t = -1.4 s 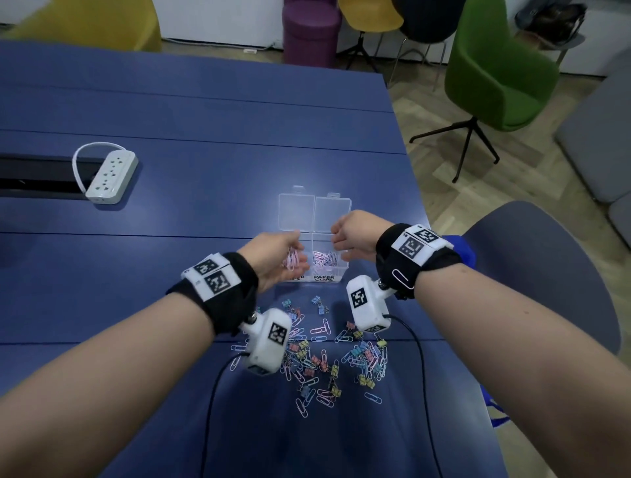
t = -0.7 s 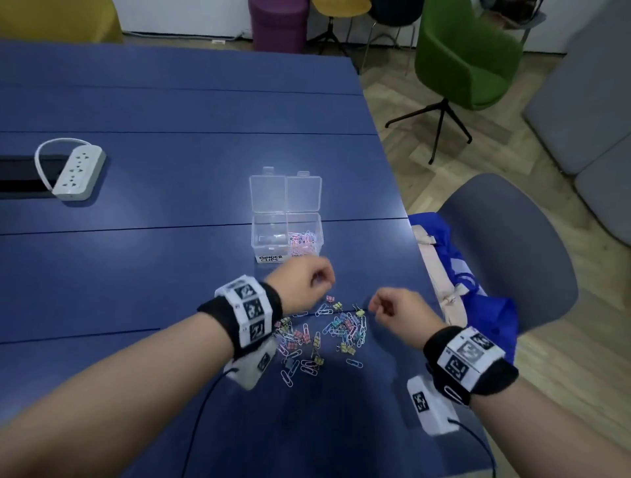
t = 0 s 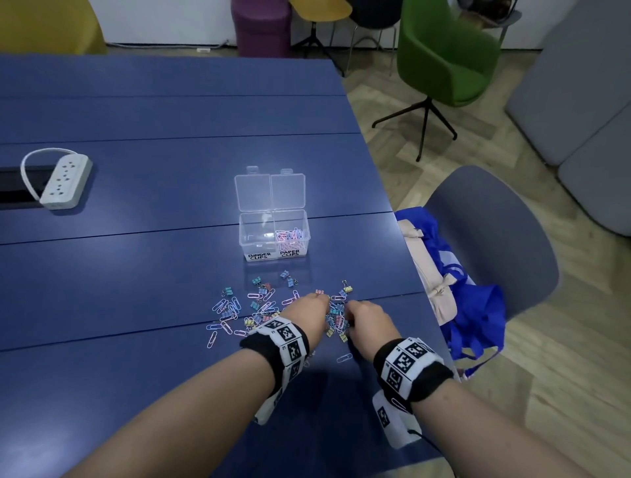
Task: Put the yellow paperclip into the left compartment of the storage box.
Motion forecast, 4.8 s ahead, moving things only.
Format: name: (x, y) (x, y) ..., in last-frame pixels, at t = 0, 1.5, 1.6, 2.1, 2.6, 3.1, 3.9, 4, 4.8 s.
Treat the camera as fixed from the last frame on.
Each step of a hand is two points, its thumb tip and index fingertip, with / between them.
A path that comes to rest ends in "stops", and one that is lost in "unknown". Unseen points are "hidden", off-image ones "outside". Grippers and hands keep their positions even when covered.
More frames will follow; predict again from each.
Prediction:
bunch of blue and pink paper clips: hidden hidden hidden hidden (330, 334) (334, 332) (341, 328) (342, 327) hidden
left hand: (320, 321)/(323, 310) (309, 308)/(313, 296) (308, 307)/(313, 299) (297, 293)/(303, 294) (259, 338)/(257, 337) (286, 360)/(288, 337) (268, 347)/(264, 340) (260, 346)/(258, 337) (278, 345)/(271, 333)
right hand: (358, 322)/(350, 319) (342, 346)/(349, 334) (347, 341)/(347, 337) (355, 336)/(356, 336) (323, 326)/(320, 325) (301, 358)/(302, 350) (328, 330)/(332, 335) (330, 330)/(331, 332) (294, 344)/(290, 337)

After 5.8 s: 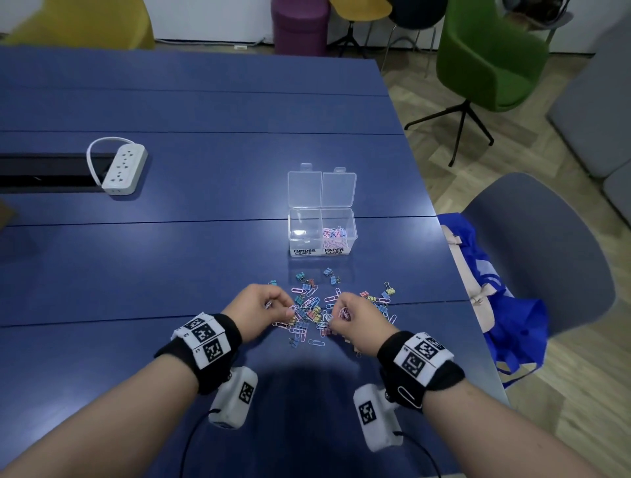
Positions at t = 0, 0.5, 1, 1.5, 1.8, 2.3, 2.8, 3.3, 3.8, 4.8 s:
bunch of blue and pink paper clips: (345, 314) (360, 319) hidden hidden hidden (350, 291) (365, 304) hidden hidden (340, 307)
bunch of blue and pink paper clips: (270, 305) (265, 313) hidden hidden hidden hidden (266, 306) (265, 306) (244, 318) hidden
left hand: (293, 311)/(291, 312) (277, 292)/(273, 307) (263, 299)/(270, 293) (256, 296)/(285, 286) (271, 300)/(278, 293) (281, 302)/(282, 301) (266, 304)/(265, 304) (282, 286)/(266, 300) (255, 290)/(262, 299) (289, 322)/(278, 307)
right hand: (331, 323)/(336, 320) (353, 316)/(352, 312) (336, 285)/(330, 293) (316, 303)/(304, 297) (314, 301)/(316, 301) (339, 291)/(341, 297) (357, 284)/(357, 294) (333, 308)/(334, 294) (341, 303)/(334, 300) (339, 309)/(345, 308)

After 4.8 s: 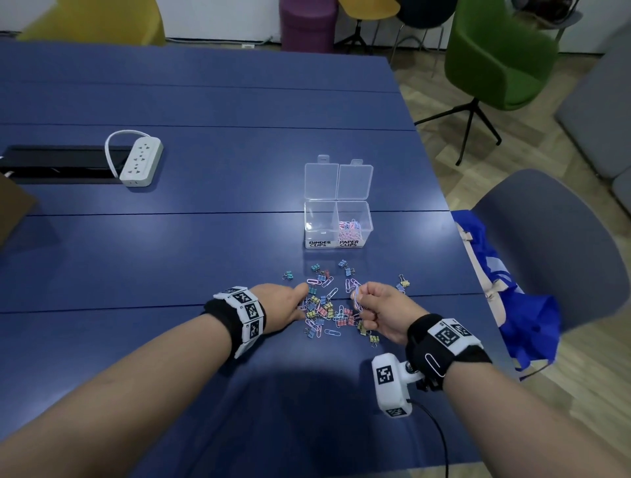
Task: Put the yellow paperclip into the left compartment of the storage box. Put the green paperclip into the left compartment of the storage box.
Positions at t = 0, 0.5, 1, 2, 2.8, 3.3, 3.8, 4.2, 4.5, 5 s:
bunch of blue and pink paper clips: (357, 297) (371, 303) (372, 213) hidden hidden hidden hidden hidden hidden hidden
bunch of pink and white paper clips: hidden hidden hidden hidden hidden hidden (398, 285) (393, 287) (388, 288) (381, 290)
left hand: (305, 311)/(294, 297) (298, 293)/(292, 295) (316, 268)/(318, 272) (363, 194)/(369, 201) (331, 282)/(319, 276) (320, 277)/(325, 273) (325, 289)/(332, 279) (324, 267)/(332, 267) (268, 286)/(281, 285) (279, 314)/(264, 298)
right hand: (355, 299)/(362, 298) (361, 291)/(360, 297) (371, 207)/(367, 206) (396, 242)/(383, 239) (359, 274)/(350, 275) (359, 286)/(351, 284) (403, 287)/(393, 284) (382, 302)/(385, 304) (370, 314)/(373, 311) (374, 298)/(381, 298)

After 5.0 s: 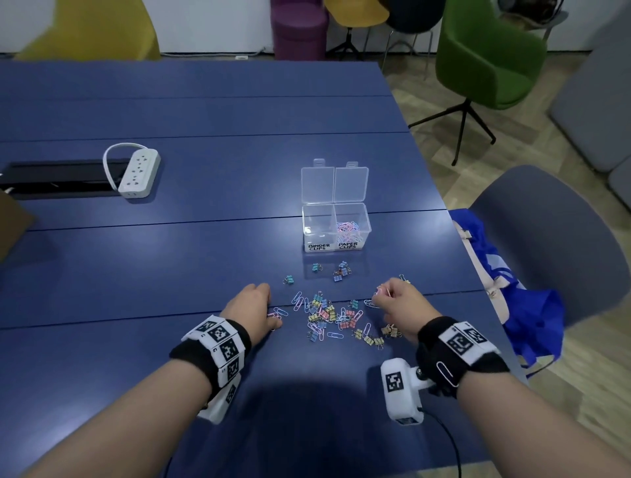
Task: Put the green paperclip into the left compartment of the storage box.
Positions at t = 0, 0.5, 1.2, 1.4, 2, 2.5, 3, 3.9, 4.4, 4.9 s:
bunch of pink and white paper clips: (383, 291) (368, 312) hidden hidden hidden (382, 301) (389, 309) (409, 302) (420, 298) hidden
bunch of pink and blue paper clips: hidden hidden hidden hidden hidden (277, 298) hidden hidden (315, 302) hidden
left hand: (281, 319)/(266, 303) (273, 312)/(264, 309) (280, 309)/(284, 301) (279, 308)/(281, 305) (272, 310)/(280, 307) (281, 290)/(285, 289) (295, 288)/(289, 295) (293, 285)/(292, 295) (326, 283)/(331, 294) (375, 327)/(363, 299)
right hand: (375, 298)/(382, 299) (361, 305)/(357, 303) (339, 325)/(339, 327) (329, 326)/(332, 326) (335, 330)/(331, 319) (382, 309)/(388, 305) (390, 309)/(385, 298) (374, 293)/(371, 292) (417, 295)/(407, 289) (409, 308)/(407, 315)

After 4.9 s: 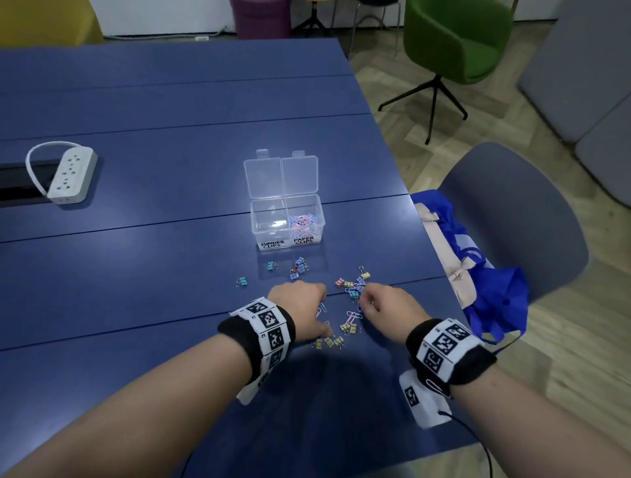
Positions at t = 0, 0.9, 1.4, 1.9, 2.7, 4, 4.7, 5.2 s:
bunch of pink and white paper clips: hidden hidden hidden (375, 290) hidden (366, 293) (377, 307) hidden
bunch of pink and blue paper clips: hidden hidden (294, 293) (289, 293) hidden hidden (322, 289) hidden
left hand: (333, 326)/(321, 297) (314, 314)/(314, 311) (302, 297)/(294, 304) (297, 288)/(291, 287) (351, 277)/(346, 285) (330, 280)/(326, 291) (327, 281)/(330, 293) (345, 295)/(336, 292)
right hand: (368, 303)/(367, 310) (354, 316)/(357, 315) (360, 316)/(356, 316) (377, 293)/(384, 297) (392, 294)/(380, 300) (365, 297)/(375, 304) (377, 292)/(377, 298) (364, 319)/(378, 324)

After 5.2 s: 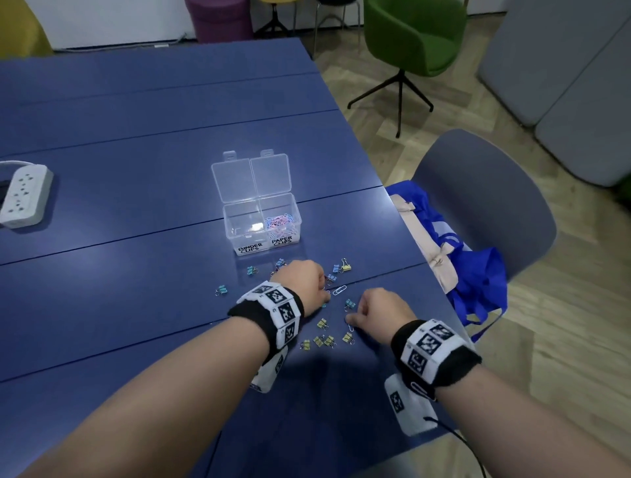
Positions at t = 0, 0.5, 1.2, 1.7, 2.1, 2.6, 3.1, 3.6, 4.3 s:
bunch of pink and blue paper clips: hidden hidden (282, 281) (252, 291) (248, 305) hidden hidden hidden hidden
left hand: (328, 292)/(319, 290) (320, 295)/(318, 291) (285, 277)/(282, 285) (258, 287)/(273, 280) (252, 297)/(260, 301) (242, 299)/(245, 307) (262, 319)/(276, 304) (278, 312)/(288, 303) (276, 308)/(276, 314)
right hand: (350, 313)/(364, 317) (339, 296)/(344, 281) (328, 301)/(331, 283) (334, 289)/(337, 290) (332, 296)/(333, 296) (348, 286)/(335, 290) (341, 284)/(335, 294) (310, 296)/(308, 299) (308, 324)/(307, 314)

